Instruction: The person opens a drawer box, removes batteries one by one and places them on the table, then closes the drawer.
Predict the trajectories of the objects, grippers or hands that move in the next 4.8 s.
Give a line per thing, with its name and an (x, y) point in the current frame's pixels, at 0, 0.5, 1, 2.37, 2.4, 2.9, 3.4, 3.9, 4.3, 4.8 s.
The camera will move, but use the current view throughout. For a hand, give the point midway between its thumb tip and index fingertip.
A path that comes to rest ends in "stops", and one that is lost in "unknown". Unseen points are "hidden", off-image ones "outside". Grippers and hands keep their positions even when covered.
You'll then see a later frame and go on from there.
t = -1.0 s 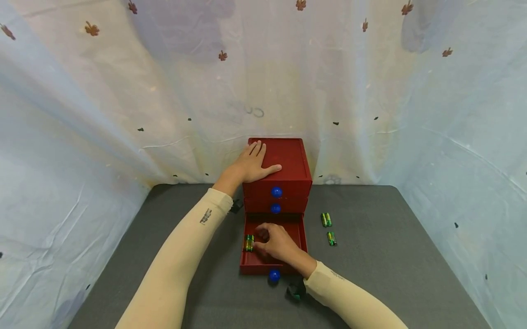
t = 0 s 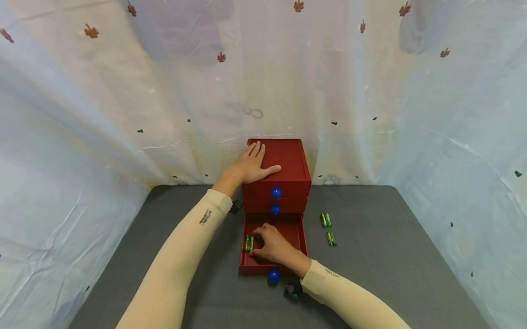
green and yellow battery: (251, 244) (252, 244) (256, 242) (294, 245) (296, 245) (313, 250) (325, 254) (333, 258) (337, 259) (338, 260)
right hand: (247, 247) (248, 248) (251, 245) (290, 248) (291, 248) (311, 252) (322, 256) (330, 259) (333, 260) (335, 262)

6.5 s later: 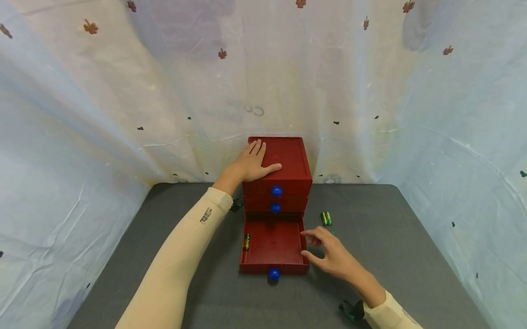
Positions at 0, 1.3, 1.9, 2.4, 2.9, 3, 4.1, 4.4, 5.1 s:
right hand: (298, 246) (262, 242) (251, 243) (246, 243) (244, 245) (244, 245) (243, 247) (243, 246) (248, 244)

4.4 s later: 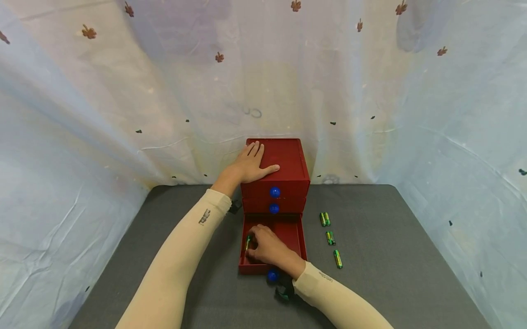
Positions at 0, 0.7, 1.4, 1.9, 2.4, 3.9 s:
green and yellow battery: (248, 244) (251, 242) (260, 241) (272, 240) (283, 240) (324, 252)
right hand: (243, 247) (247, 244) (256, 244) (268, 244) (280, 243) (321, 255)

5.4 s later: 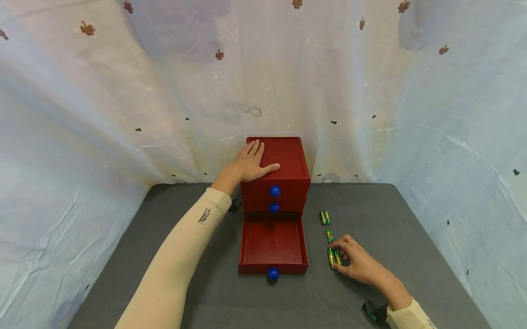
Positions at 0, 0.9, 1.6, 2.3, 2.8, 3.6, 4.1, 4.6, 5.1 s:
right hand: (327, 258) (329, 259) (326, 258) (311, 262) (299, 276) (279, 290) (276, 287) (273, 285) (271, 281)

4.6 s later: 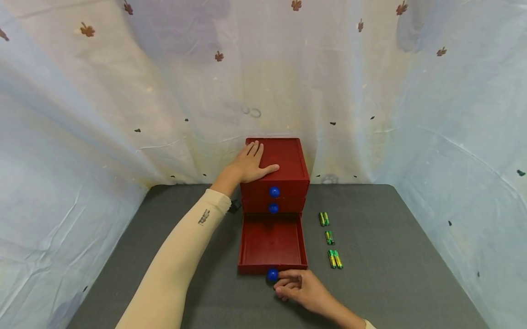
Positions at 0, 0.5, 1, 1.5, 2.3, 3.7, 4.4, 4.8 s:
red drawer with blue knob: (273, 246) (272, 244) (273, 241) (273, 235) (273, 227) (273, 220) stops
right hand: (273, 285) (271, 281) (272, 274) (272, 264) (271, 246) (271, 230) stops

